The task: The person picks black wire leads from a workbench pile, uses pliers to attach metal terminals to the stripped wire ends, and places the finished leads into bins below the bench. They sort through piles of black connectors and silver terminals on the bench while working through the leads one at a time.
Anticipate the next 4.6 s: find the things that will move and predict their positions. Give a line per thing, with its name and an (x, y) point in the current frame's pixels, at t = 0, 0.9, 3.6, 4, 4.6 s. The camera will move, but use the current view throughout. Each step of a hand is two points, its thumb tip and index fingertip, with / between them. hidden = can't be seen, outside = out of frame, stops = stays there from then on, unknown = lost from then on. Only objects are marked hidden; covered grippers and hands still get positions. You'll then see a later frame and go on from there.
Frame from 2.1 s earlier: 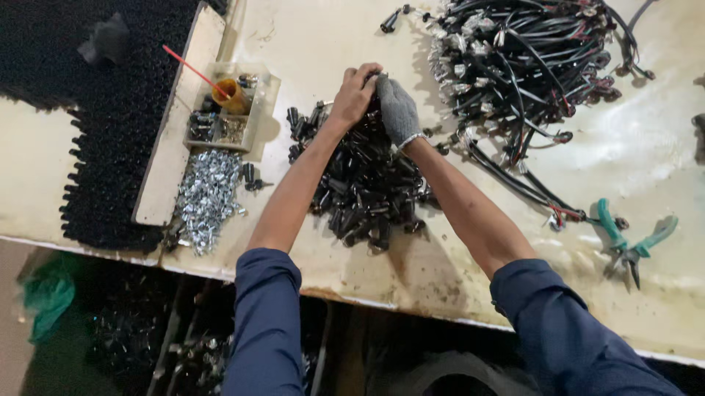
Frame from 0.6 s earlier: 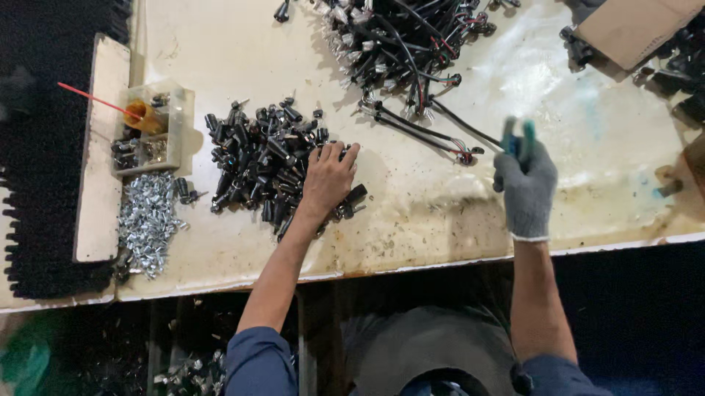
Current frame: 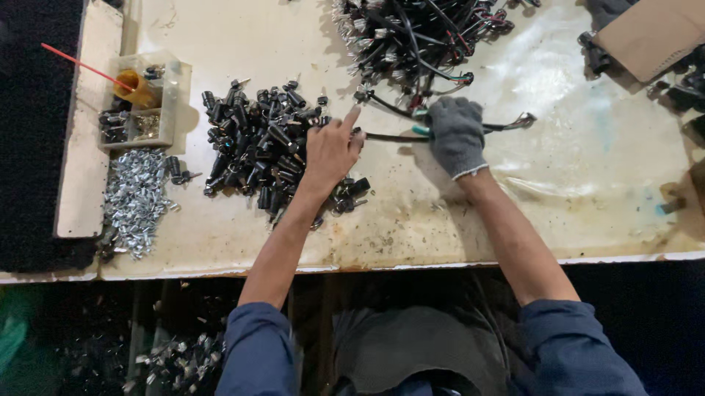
teal-handled pliers: (430, 125) (481, 115) hidden hidden (504, 260)
pile of black key switches: (273, 148) (319, 154) (283, 152) (289, 175) (287, 197)
bundle of black wire leads: (419, 35) (419, 35) hidden (437, 191) (437, 191)
left hand: (368, 128)/(361, 101) (359, 137)/(353, 107) (361, 233)/(346, 206) (370, 237)/(373, 220) (398, 301)/(409, 283)
right hand: (419, 122)/(427, 113) (451, 104)/(460, 91) unknown

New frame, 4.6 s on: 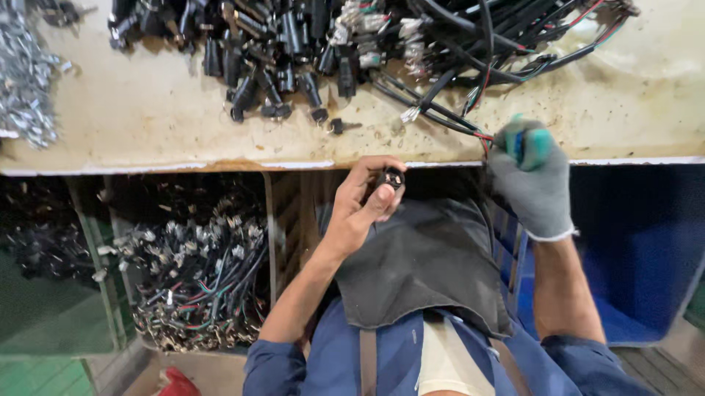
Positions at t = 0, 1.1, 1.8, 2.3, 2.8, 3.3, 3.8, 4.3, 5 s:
teal-handled pliers: (527, 145) (576, 180) (523, 108) (471, 143) (520, 135) (453, 222) (602, 204) (538, 118) (451, 153)
black key switch barrel: (390, 181) (436, 207) (377, 217) (347, 223) hidden hidden hidden hidden hidden
black wire lead: (435, 118) (383, 163) (433, 180) (414, 210) hidden hidden hidden hidden hidden
black key switch barrel: hidden hidden hidden (340, 83) (383, 178) (405, 202) (421, 214) hidden hidden
black wire lead: hidden hidden (417, 101) (408, 124) (422, 97) (384, 143) (380, 154) hidden hidden
black wire lead: hidden hidden hidden (482, 55) (482, 55) (482, 55) (482, 55) (482, 55) (457, 56)
left hand: (389, 187)/(400, 167) (429, 217)/(433, 193) (386, 209)/(409, 184) (361, 101)/(333, 74) (408, 196)/(395, 161) (421, 214)/(424, 185) (431, 227)/(431, 199) (410, 223)/(436, 190) (344, 101)/(323, 72)
right hand: (487, 151)/(492, 145) (526, 179)/(531, 181) (504, 105)/(519, 94) (478, 147)/(487, 131) (478, 153)/(474, 154) (435, 195)/(435, 187) (546, 200)/(522, 220) (494, 123)/(500, 110) (459, 156)/(466, 118)

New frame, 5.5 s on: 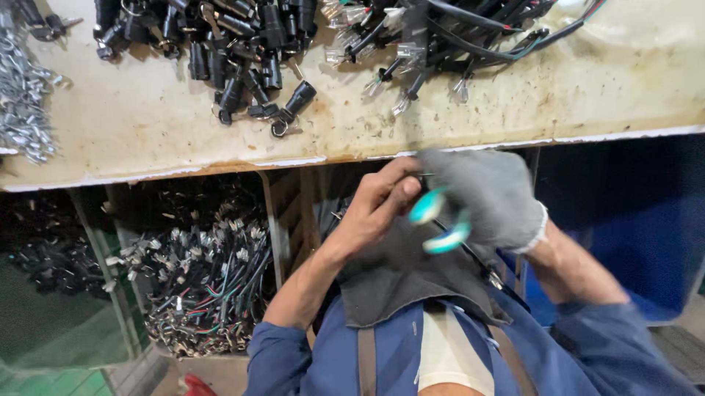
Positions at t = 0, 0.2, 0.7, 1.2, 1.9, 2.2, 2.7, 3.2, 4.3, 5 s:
teal-handled pliers: (441, 220) (467, 176) (468, 177) (464, 197) (483, 206) (565, 188) (541, 116) (479, 119) (540, 98) (566, 174)
black key switch barrel: (405, 181) (410, 192) (409, 205) (413, 198) (416, 202) (417, 213) hidden hidden hidden hidden
black wire lead: (416, 93) (340, 146) (375, 163) (384, 164) (392, 168) (391, 186) (420, 199) hidden hidden hidden
black key switch barrel: (298, 99) (298, 99) (298, 99) (298, 99) (298, 99) (298, 99) (298, 99) (302, 96) (416, 184) (415, 194)
black wire lead: hidden hidden hidden hidden hidden hidden hidden (445, 43) (448, 50) (407, 107)
left hand: (414, 183)/(429, 173) (414, 183)/(421, 175) (407, 183)/(417, 180) (415, 191)/(424, 186) (421, 201)/(428, 190) (419, 217)/(427, 199) (383, 211)/(403, 169) (311, 97)/(293, 79) (414, 193)/(428, 176) (417, 201)/(419, 179)
right hand: (441, 197)/(432, 164) (428, 204)/(413, 169) (432, 190)/(433, 177) (435, 184)/(438, 175) (460, 182)/(465, 187) (511, 194)/(503, 205) (523, 110)/(533, 102) (490, 102)/(497, 85) (492, 113)/(495, 108) (504, 175)/(499, 188)

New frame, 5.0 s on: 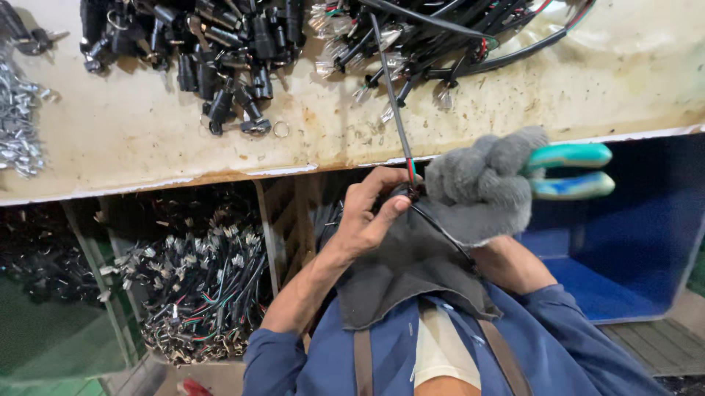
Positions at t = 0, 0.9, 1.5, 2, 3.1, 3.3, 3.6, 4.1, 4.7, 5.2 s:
teal-handled pliers: (549, 173) (474, 47) (477, 121) (448, 132) (499, 182) (538, 186) (532, 126) (599, 107) (494, 124) (423, 207)
black wire lead: (394, 110) (419, 189) hidden hidden hidden hidden hidden hidden hidden hidden
black key switch barrel: hidden hidden (268, 54) (377, 179) (398, 183) (404, 203) hidden hidden hidden hidden
black wire lead: hidden (392, 44) (405, 83) (386, 84) (333, 183) (349, 198) (367, 200) hidden hidden hidden
black key switch barrel: hidden hidden hidden hidden hidden hidden hidden hidden (340, 96) (407, 169)
black wire lead: hidden hidden (542, 97) (542, 97) (542, 97) (542, 97) (542, 97) (527, 114) (485, 59) (455, 115)
left hand: (408, 202)/(409, 180) (374, 206)/(373, 186) (292, 54)/(271, 23) (387, 175)/(395, 173) (400, 190)/(408, 176) (402, 204)/(413, 187) (408, 211)/(418, 177) (287, 52)/(255, 22) (333, 132)/(335, 93) (419, 173)/(427, 157)
right hand: (489, 175)/(486, 187) (475, 49)/(494, 38) (491, 109)/(496, 93) (448, 135)/(461, 117) (447, 182)/(451, 178) (493, 191)/(492, 192) (495, 132)/(498, 116) (598, 118)/(598, 95) (488, 126)/(501, 114) (437, 183)/(434, 170)

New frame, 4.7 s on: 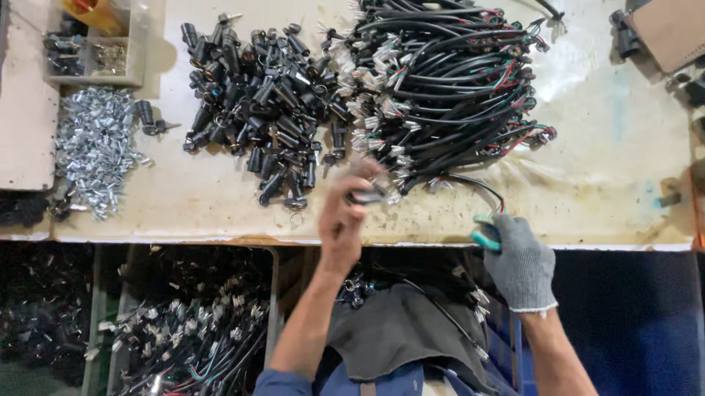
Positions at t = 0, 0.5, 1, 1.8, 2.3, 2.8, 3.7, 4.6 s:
teal-handled pliers: (486, 233) (426, 295) (527, 262) (475, 140) (432, 205) (433, 206) (439, 198) (464, 188)
black key switch barrel: (369, 195) (413, 261) (427, 267) (381, 290) (363, 288) (363, 288) (363, 288) hidden
black wire lead: (476, 184) (453, 219) (448, 217) (412, 261) (400, 267) (400, 267) (400, 267) hidden
left hand: (362, 218)/(366, 192) (423, 265)/(430, 252) (430, 273)/(432, 254) (366, 302)/(380, 289) (429, 390)/outside outside outside (436, 322)/(457, 306)
right hand: (481, 234)/(491, 226) (439, 275)/(436, 263) (484, 248)/(488, 255) (483, 139)/(477, 122) (438, 207)/(439, 188) (438, 203)/(442, 187) (437, 201)/(446, 183) (480, 189)/(472, 167)

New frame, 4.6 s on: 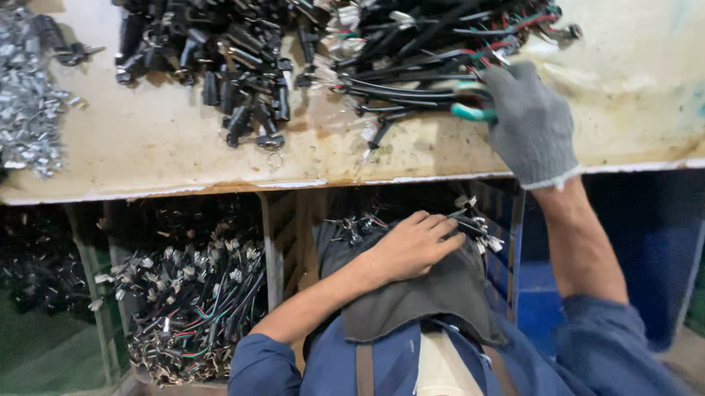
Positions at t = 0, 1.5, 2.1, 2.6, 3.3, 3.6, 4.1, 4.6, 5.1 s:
teal-handled pliers: (474, 101) (497, 153) (569, 194) (532, 136) (512, 117) (475, 147) (540, 166) (449, 230) (474, 191)
black key switch barrel: hidden (402, 185) (403, 208) (429, 219) hidden hidden hidden hidden hidden
black wire lead: (408, 92) (427, 92) (380, 126) (407, 122) (426, 216) hidden hidden hidden hidden
black key switch barrel: hidden hidden hidden hidden (279, 102) (281, 92) (414, 188) (420, 208) (419, 209)
black wire lead: hidden hidden hidden hidden hidden (413, 112) (426, 120) (436, 136) (432, 138)
left hand: (437, 252)/(460, 234) (399, 197)/(413, 181) (411, 216)/(412, 194) (436, 245)/(437, 186) (341, 173)/(332, 151) (287, 106)/(270, 101) (409, 197)/(415, 174) (420, 209)/(430, 193) (420, 210)/(425, 191)
right hand: (494, 100)/(486, 71) (472, 164)/(471, 149) (503, 187)/(491, 214) (478, 137)/(481, 134) (508, 111)/(521, 111) (472, 151)/(489, 136) (481, 158)/(492, 150) (438, 216)/(436, 197) (437, 203)/(435, 192)

